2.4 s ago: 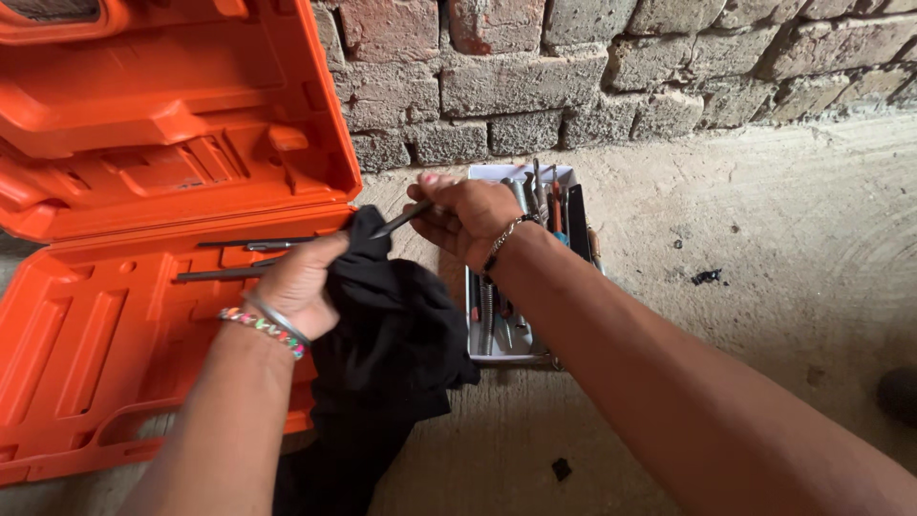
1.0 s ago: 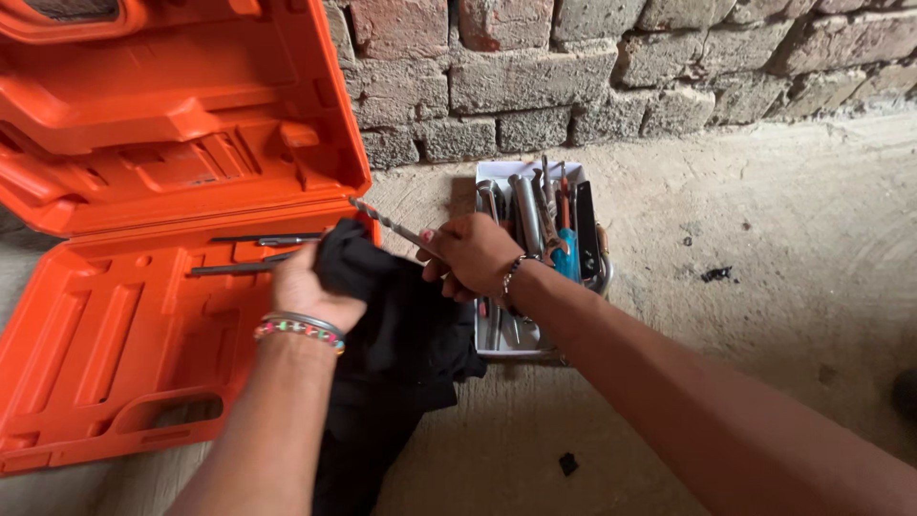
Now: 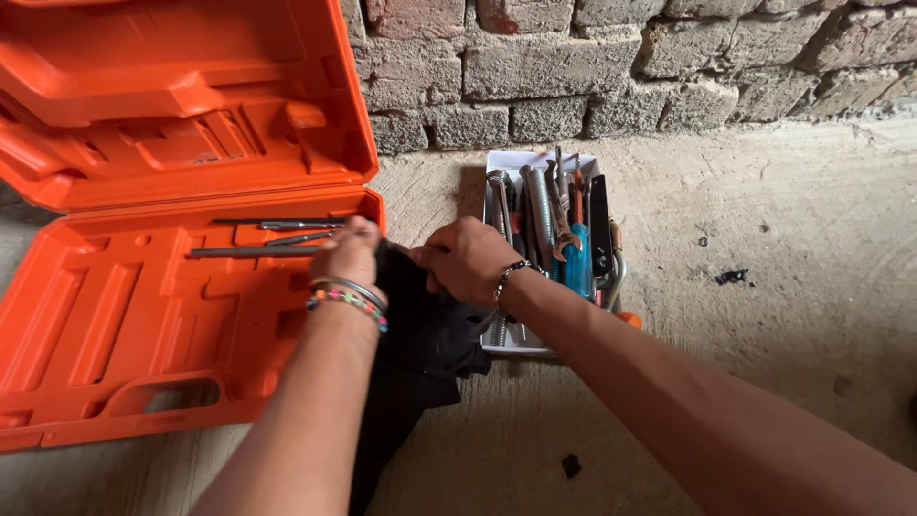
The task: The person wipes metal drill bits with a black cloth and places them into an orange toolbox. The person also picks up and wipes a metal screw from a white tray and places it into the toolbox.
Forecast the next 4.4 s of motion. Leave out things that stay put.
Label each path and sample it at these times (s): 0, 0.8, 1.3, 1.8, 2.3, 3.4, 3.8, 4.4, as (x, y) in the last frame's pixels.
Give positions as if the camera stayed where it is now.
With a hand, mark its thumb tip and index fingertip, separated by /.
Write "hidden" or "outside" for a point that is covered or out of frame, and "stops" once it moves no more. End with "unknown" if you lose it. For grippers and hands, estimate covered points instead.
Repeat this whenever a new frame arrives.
black cloth: (415, 351) (414, 353) (409, 341) (413, 344) (418, 366) (422, 384) stops
long twist drill bit: (401, 249) (402, 257) (393, 241) (405, 256) (452, 219) (316, 256) (300, 233) (314, 223)
left hand: (370, 220)/(362, 213) (355, 226)/(363, 230) (351, 214)/(356, 211) (352, 229)/(343, 239) (446, 315)/(447, 304) (285, 244)/(268, 231) (258, 232)/(235, 224) (272, 220)/(245, 215)
right hand: (416, 254)/(425, 273) (415, 265)/(424, 272) (416, 248)/(410, 275) (427, 273)/(441, 267) (467, 241)/(469, 249) (374, 268)/(373, 242) (371, 242)/(371, 237) (369, 254)/(361, 231)

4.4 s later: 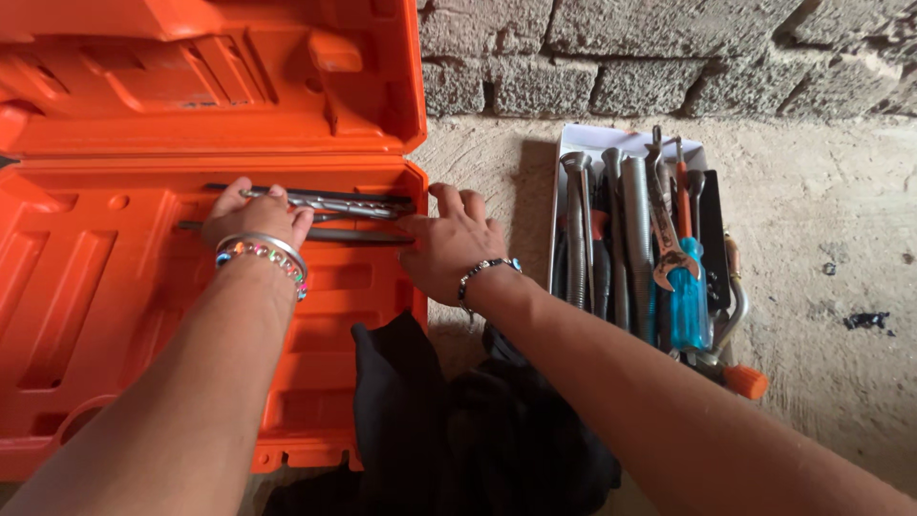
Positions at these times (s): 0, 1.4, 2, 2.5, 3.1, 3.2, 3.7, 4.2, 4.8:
long twist drill bit: (332, 204) (335, 211) (331, 208) (310, 213) (316, 208) (320, 205) (330, 190) (321, 184) (327, 177)
left hand: (276, 191)/(241, 179) (304, 214)/(277, 224) (311, 203)/(280, 221) (290, 204)/(267, 225) (322, 208)/(334, 214) (320, 211)/(337, 215) (322, 206)/(334, 204) stops
right hand: (407, 260)/(398, 223) (397, 247)/(396, 231) (391, 257)/(401, 223) (397, 236)/(387, 235) (376, 239)/(370, 231) (378, 239)/(370, 231) (371, 243)/(371, 229) (384, 217)/(384, 225) (370, 213)/(377, 205)

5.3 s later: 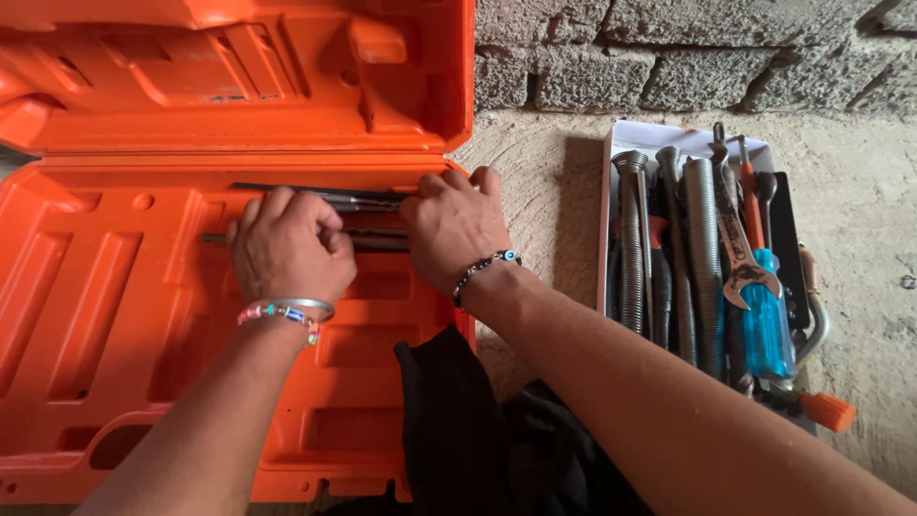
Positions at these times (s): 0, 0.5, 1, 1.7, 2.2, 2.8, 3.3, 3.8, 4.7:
long twist drill bit: (365, 232) (341, 236) (332, 232) (405, 253) stops
thin silver metal rod: (643, 241) (643, 241) (643, 241) (643, 241) (643, 241) (643, 241) (643, 241) (643, 241) (649, 264)
left hand: (329, 232)/(329, 229) (327, 239)/(307, 234) (327, 239)/(297, 234) (304, 248)/(279, 229) (390, 239)/(366, 200) (589, 266)/(579, 219) (626, 301)/(647, 253) (641, 295)/(644, 250) (633, 242)/(627, 226)
right hand: (421, 228)/(417, 225) (421, 257)/(424, 253) (422, 239)/(426, 241) (404, 247)/(414, 207) (496, 252)/(521, 180) (676, 298)/(681, 255) (695, 320)/(677, 272) (686, 290)/(682, 245) (656, 230)/(653, 234)

